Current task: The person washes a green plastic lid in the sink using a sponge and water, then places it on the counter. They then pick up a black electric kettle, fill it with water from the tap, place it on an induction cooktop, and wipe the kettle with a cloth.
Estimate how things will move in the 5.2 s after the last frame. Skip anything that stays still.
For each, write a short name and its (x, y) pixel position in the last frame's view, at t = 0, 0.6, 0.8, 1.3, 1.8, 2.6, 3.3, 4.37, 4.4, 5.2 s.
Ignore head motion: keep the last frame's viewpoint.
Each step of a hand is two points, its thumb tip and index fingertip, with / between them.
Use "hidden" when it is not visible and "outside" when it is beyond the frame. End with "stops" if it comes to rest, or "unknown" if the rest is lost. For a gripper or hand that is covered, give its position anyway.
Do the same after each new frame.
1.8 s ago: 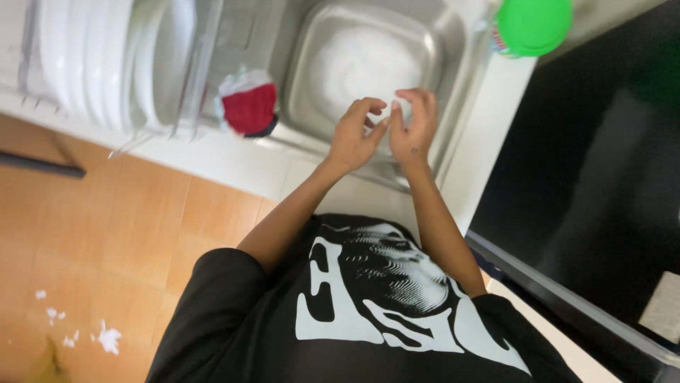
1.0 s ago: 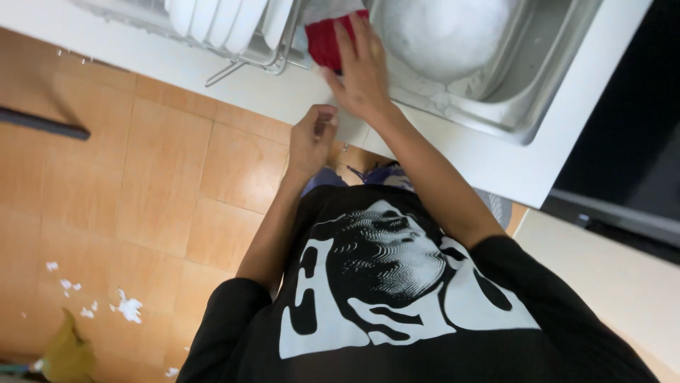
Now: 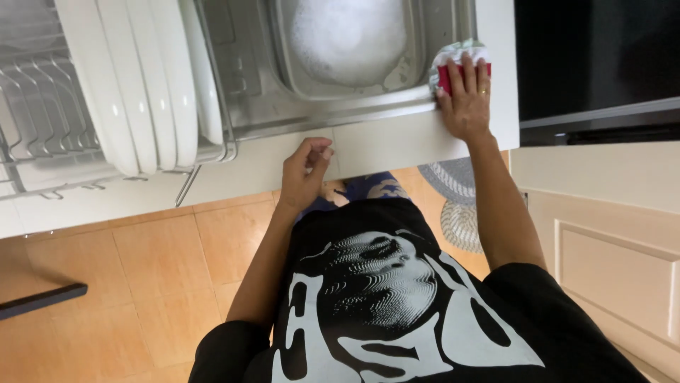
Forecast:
red and white cloth: (461, 68) (478, 69) (482, 30) outside outside (383, 72) (229, 48) (229, 48) (229, 48) hidden
left hand: (328, 153)/(328, 144) (383, 122)/(382, 114) (398, 105)/(398, 96) (396, 97)/(395, 89) (405, 71)/(404, 64) (376, 94)/(361, 75) (321, 133)/(315, 127) (340, 133)/(337, 129) (335, 138)/(331, 134) (201, 302)/(203, 299)
right hand: (441, 90)/(452, 60) (455, 96)/(459, 68) (457, 59)/(458, 29) outside outside (388, 61)/(377, 48) (315, 74)/(310, 73) (318, 109)/(322, 118) (312, 116)/(318, 124) (191, 282)/(201, 287)

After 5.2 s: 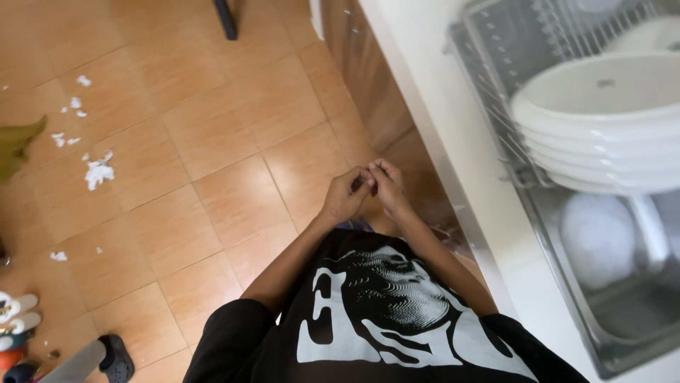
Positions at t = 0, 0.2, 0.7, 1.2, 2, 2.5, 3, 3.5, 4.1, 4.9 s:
left hand: (372, 181)/(371, 181) (331, 170)/(332, 170) (290, 136)/(293, 137) (255, 1)/(259, 11) outside outside outside outside outside outside
right hand: (371, 163)/(367, 173) (338, 158)/(334, 166) (295, 129)/(294, 133) (260, 9)/(260, 16) outside outside outside outside outside outside

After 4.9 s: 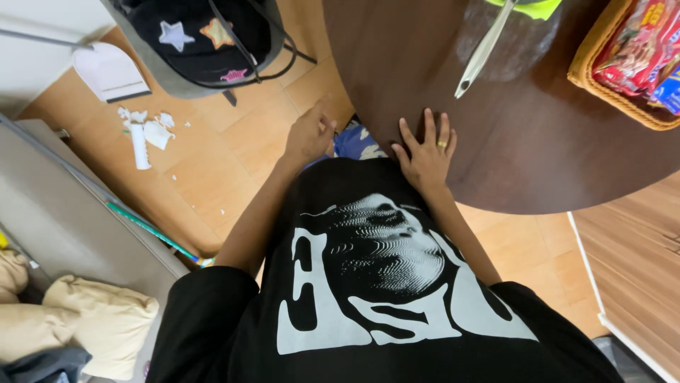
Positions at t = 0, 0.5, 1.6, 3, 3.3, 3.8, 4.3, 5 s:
left hand: (333, 125)/(328, 94) (345, 86)/(344, 61) outside (396, 350)/(405, 346) (412, 349)/(418, 347) (499, 342)/(509, 329) (536, 316)/(534, 306) (665, 314)/(659, 311)
right hand: (394, 145)/(401, 121) (375, 134)/(384, 107) outside (403, 353)/(399, 349) (416, 354)/(410, 350) (487, 330)/(481, 330) (538, 315)/(524, 312) (647, 306)/(638, 304)

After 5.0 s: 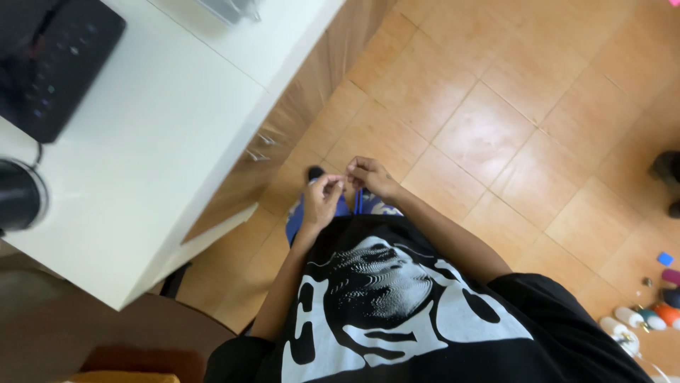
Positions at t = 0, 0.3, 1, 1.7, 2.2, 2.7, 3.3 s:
left hand: (341, 182)/(343, 178) (403, 32)/(403, 36) outside (317, 48)/(314, 44) outside outside outside
right hand: (350, 166)/(349, 173) (400, 32)/(397, 39) outside (319, 41)/(318, 40) outside outside outside

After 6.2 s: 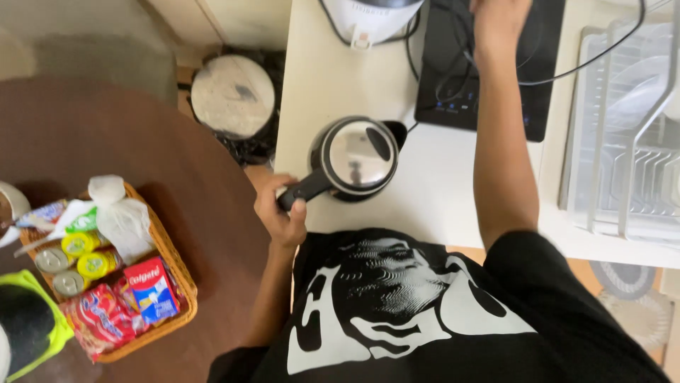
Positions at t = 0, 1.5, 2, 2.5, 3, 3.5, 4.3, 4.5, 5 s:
black power cord with plug: (465, 48) (504, 155) stops
left hand: (301, 199)/(290, 178) (356, 182)/(359, 163) (310, 189)/(307, 178) (331, 186)/(312, 159) (370, 205)/(333, 142) (370, 205)/(349, 139) (373, 194)/(376, 145) (352, 191)/(359, 148) (354, 193)/(365, 150)
right hand: outside/(484, 1) (417, 179)/(419, 169) (401, 185)/(410, 169) (390, 186)/(398, 150) (400, 181)/(412, 149) (395, 172)/(399, 150) (423, 169)/(423, 157) (423, 167)/(425, 157) (416, 170)/(418, 163)

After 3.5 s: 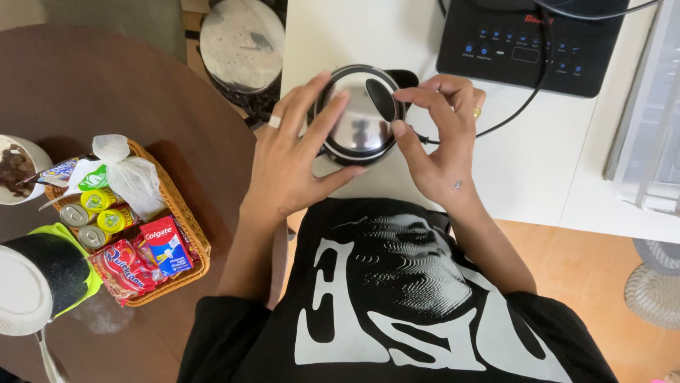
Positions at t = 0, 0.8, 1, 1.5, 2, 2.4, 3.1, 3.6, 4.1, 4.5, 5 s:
black electric kettle with steel lid: (359, 114) (370, 114) (365, 113) (364, 115) (377, 115) (379, 117) (380, 124) (383, 122) (382, 123) (356, 119) (350, 120)
left hand: (365, 165)/(337, 87) (366, 153)/(367, 94) (342, 149)/(344, 97) (344, 152)/(354, 100) (380, 168)/(376, 103) (397, 144)/(401, 76) (400, 149)/(398, 93) (398, 146)/(406, 101) (392, 148)/(414, 103) (318, 152)/(299, 109) (314, 134)/(299, 118)
right hand: (395, 128)/(400, 100) (430, 123)/(430, 109) (431, 121)/(433, 109) (422, 125)/(424, 117) (419, 132)/(422, 120) (428, 130)/(432, 117) (418, 129)/(421, 115) (415, 131)/(418, 116) (414, 132)/(417, 117) (387, 144)/(404, 126) (378, 143)/(388, 129)

